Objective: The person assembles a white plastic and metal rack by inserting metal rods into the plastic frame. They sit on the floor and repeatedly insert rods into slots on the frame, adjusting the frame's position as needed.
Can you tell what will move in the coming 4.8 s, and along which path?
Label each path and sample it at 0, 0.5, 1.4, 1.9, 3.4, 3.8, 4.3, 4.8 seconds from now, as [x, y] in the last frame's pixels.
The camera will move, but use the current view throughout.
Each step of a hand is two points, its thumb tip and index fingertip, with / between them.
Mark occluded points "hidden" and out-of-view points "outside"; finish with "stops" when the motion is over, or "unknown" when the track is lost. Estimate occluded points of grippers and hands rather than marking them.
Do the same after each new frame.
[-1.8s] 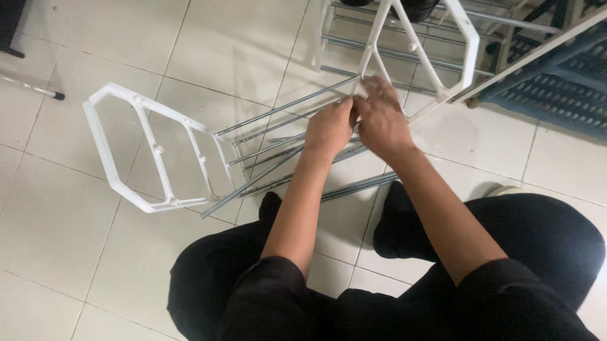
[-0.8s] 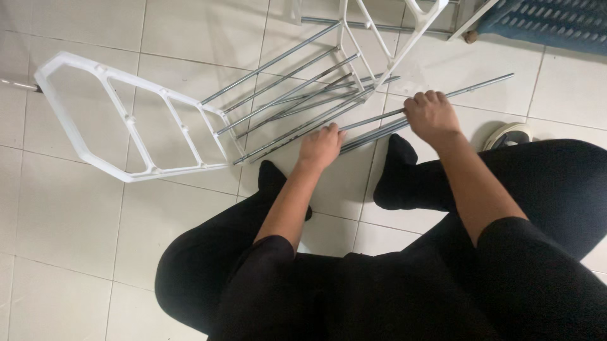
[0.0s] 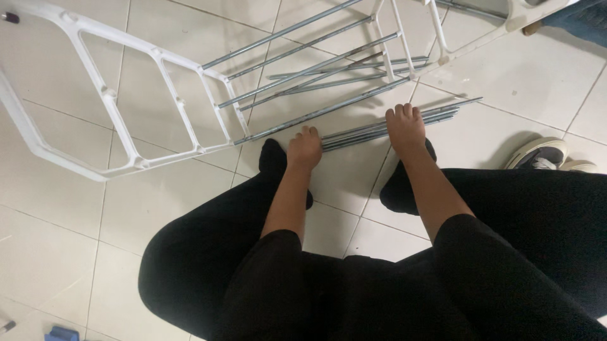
white plastic and metal rack: [306, 72] [308, 75] [311, 94] [318, 111] [380, 88] [420, 75] [452, 71] [452, 82]
gray metal rod: [324, 111] [319, 112] [316, 122] [322, 135] [393, 132] [440, 126] [470, 104] [477, 116]
gray metal rod: [308, 71] [308, 71] [311, 85] [313, 103] [388, 76] [437, 59] [467, 36] [476, 63]
left hand: [320, 141]/[311, 135] [321, 151]/[319, 146] [204, 119]/[198, 125] [188, 125]/[199, 128] [240, 89]/[252, 98] [242, 73]/[262, 85] [251, 87]/[279, 88] [267, 105]/[289, 112]
right hand: [394, 124]/[392, 117] [348, 113]/[346, 101] [344, 130]/[344, 128] [355, 152]/[359, 150] [303, 144]/[307, 127] [297, 123]/[285, 103] [316, 120]/[309, 108] [307, 132]/[317, 133]

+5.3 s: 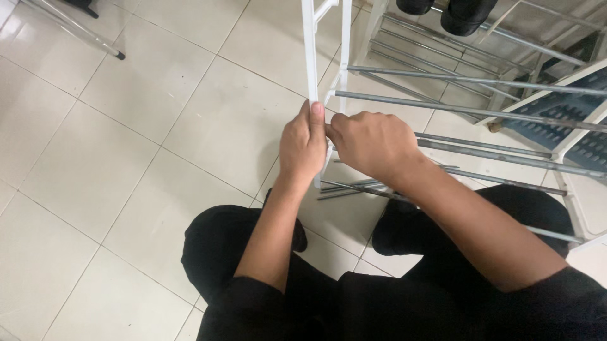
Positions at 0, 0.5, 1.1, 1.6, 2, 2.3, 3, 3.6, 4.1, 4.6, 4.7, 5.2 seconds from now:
white plastic and metal rack: [451, 128] [426, 127] [407, 129] [396, 134] [398, 132] [400, 132] [396, 132] [394, 134] [384, 142] stops
gray metal rod: [465, 151] [449, 146] [425, 160] [407, 170] [410, 169] [411, 168] [408, 167] [402, 164] [391, 169] [391, 170] [391, 169] [388, 165]
gray metal rod: [469, 110] [444, 108] [418, 119] [405, 131] [407, 130] [408, 129] [401, 128] [403, 128] [389, 140] stops
left hand: [315, 106]/[322, 117] [285, 96]/[298, 115] [288, 112]/[297, 128] [315, 118]/[313, 134] [309, 114]/[309, 131] [305, 115]/[307, 133] [302, 109]/[310, 120] [309, 115]/[304, 109] [318, 123]/[313, 126] [313, 122]/[312, 124] [313, 122]/[311, 126] [304, 121]/[313, 131]
right hand: [333, 134]/[348, 139] [323, 138]/[323, 130] [307, 139]/[320, 152] [323, 153]/[323, 143] [318, 153]/[318, 147] [315, 150]/[316, 150] [315, 144]/[316, 143] [311, 138]/[319, 135] [317, 146]/[323, 137] [315, 142]/[318, 141] [316, 142]/[318, 142] [311, 141]/[328, 143]

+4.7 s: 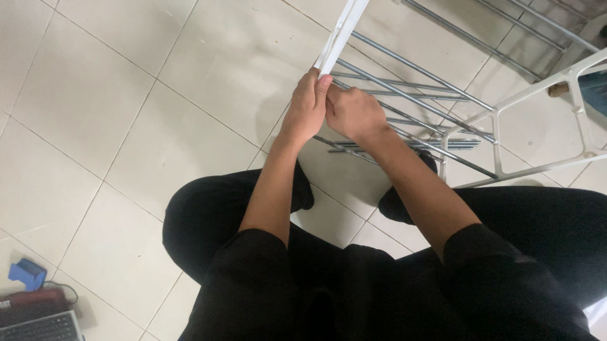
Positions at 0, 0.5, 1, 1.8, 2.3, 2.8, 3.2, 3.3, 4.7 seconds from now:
white plastic and metal rack: [413, 104] [411, 103] [401, 101] [389, 103] [331, 108] [294, 113] [280, 115] [278, 116] [270, 108]
gray metal rod: [413, 137] [411, 134] [399, 131] [384, 130] [325, 142] [289, 143] [289, 147] [288, 148] [269, 140]
gray metal rod: [417, 101] [416, 100] [408, 96] [390, 94] [330, 99] [288, 105] [274, 106] [272, 106] [266, 98]
left hand: [327, 74]/[324, 78] [317, 72]/[325, 85] [314, 90]/[309, 79] [308, 103]/[273, 85] [410, 147]/[413, 128] [373, 122]/[371, 119] [366, 120]/[361, 127] [365, 118]/[361, 124] [352, 108]/[345, 108]
right hand: [328, 100]/[330, 99] [323, 98]/[342, 102] [406, 141]/[420, 123] [488, 124]/[478, 136] [421, 110]/[428, 121] [383, 109]/[394, 110] [372, 108]/[377, 107] [370, 107]/[374, 105] [357, 95]/[365, 93]

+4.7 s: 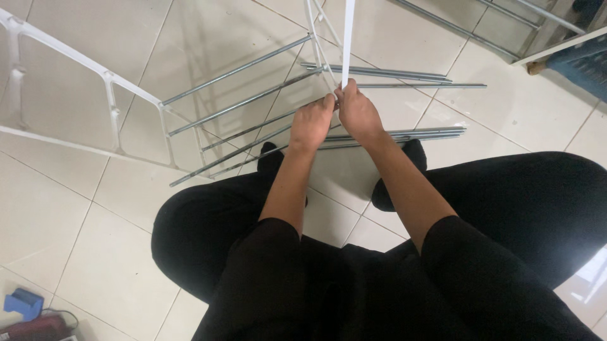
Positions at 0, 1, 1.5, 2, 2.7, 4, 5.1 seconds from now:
white plastic and metal rack: [251, 112] [244, 111] [263, 116] [248, 112] [240, 114] [235, 117] [241, 101]
gray metal rod: [254, 144] [262, 145] [249, 147] [276, 139] [267, 151] [399, 125] hidden
gray metal rod: [247, 101] [238, 100] [259, 109] [242, 105] [236, 104] [235, 116] [235, 93]
left hand: [335, 105]/[327, 106] [326, 105]/[327, 105] [303, 103]/[295, 118] [324, 95]/[318, 96] [345, 118]/[335, 106] [319, 146]/[322, 131] [307, 110]/[302, 99]
right hand: [338, 92]/[346, 89] [328, 98]/[337, 95] [351, 86]/[359, 84] [329, 92]/[336, 88] [350, 123]/[344, 103] [391, 130]/[397, 126] [319, 59]/[321, 62]

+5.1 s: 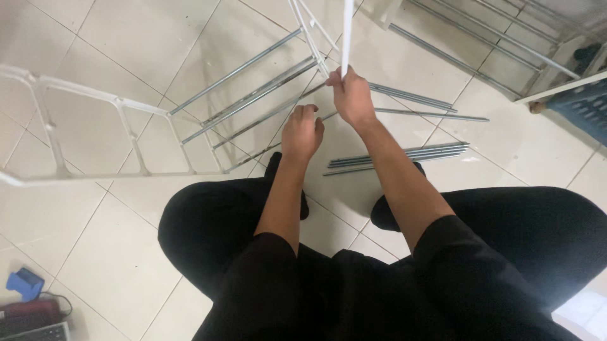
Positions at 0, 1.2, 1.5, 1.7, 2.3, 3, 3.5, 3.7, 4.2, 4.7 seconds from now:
white plastic and metal rack: [256, 109] [351, 115] [346, 117] [346, 122] [404, 120] [425, 120] [421, 123] [429, 123] [433, 125] [405, 114]
gray metal rod: [251, 100] [351, 106] [351, 115] [352, 123] [408, 121] [437, 131] [428, 134] [438, 133] [439, 134] [414, 122]
left hand: [319, 120]/[315, 110] [273, 149]/[254, 134] [275, 136]/[265, 136] [269, 128]/[268, 135] [284, 108]/[287, 117] [296, 102]/[300, 114] [291, 98]/[297, 109] [292, 100]/[298, 111] [293, 100]/[301, 115] [293, 100]/[298, 109]
right hand: [334, 74]/[336, 78] [454, 123]/[454, 124] [413, 162]/[429, 176] [355, 156]/[360, 137] [322, 130]/[319, 121] [306, 115]/[316, 122] [312, 122]/[311, 116] [311, 122]/[312, 117] [304, 124]/[313, 127] [307, 122]/[307, 117]

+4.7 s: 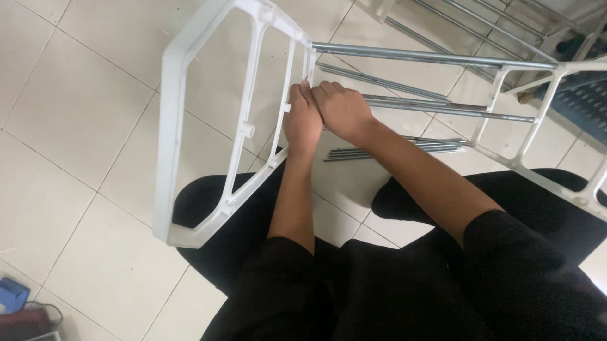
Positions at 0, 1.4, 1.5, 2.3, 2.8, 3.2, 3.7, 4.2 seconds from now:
white plastic and metal rack: [413, 99] [384, 114] [385, 114] [357, 102] [353, 101] [353, 109] [344, 112] [340, 109]
gray metal rod: [422, 107] [386, 120] [386, 119] [357, 106] [353, 103] [356, 112] [346, 113] [343, 106]
left hand: [307, 83]/[310, 93] [305, 100]/[295, 106] [303, 101]/[293, 106] [310, 108]/[282, 99] [367, 121]/[373, 99] [370, 115]/[380, 102] [388, 108]/[371, 109] [377, 103]/[372, 108]
right hand: [321, 105]/[321, 100] [395, 127]/[414, 132] [391, 125]/[410, 131] [371, 111]/[381, 108] [414, 112]/[438, 87] [425, 106]/[445, 86] [412, 106]/[434, 94] [418, 105]/[432, 93]

